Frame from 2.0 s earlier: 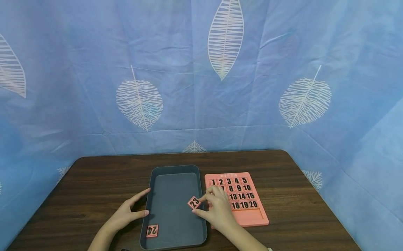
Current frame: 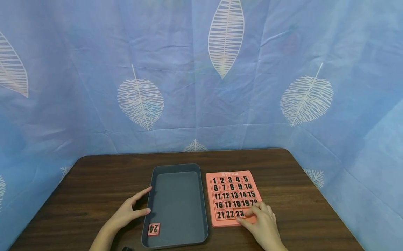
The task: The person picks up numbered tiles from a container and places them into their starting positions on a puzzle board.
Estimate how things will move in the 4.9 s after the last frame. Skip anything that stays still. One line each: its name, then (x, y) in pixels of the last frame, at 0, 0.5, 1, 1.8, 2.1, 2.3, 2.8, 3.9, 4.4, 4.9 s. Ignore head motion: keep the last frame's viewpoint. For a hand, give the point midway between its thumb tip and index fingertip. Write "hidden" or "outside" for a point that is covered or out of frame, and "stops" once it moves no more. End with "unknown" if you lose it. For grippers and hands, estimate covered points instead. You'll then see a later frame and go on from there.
pink number 24 tile: (154, 229) (154, 229) (154, 229) (154, 229) (154, 229) (154, 229) (154, 229) (154, 235) (156, 235) (159, 237)
right hand: (245, 219) (245, 217) (232, 213) (191, 217) (180, 218) (173, 223) (162, 226) (159, 236) (160, 238) (165, 236)

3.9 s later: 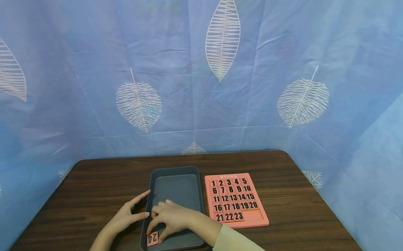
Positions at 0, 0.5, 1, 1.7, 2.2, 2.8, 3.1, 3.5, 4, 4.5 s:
pink number 24 tile: (152, 238) (155, 238) (157, 240) (167, 220) (187, 203) (214, 190) (232, 195) (245, 206) (250, 214) (248, 215)
right hand: (157, 239) (159, 242) (163, 239) (173, 224) (192, 207) (218, 195) (236, 200) (249, 210) (254, 219) (252, 218)

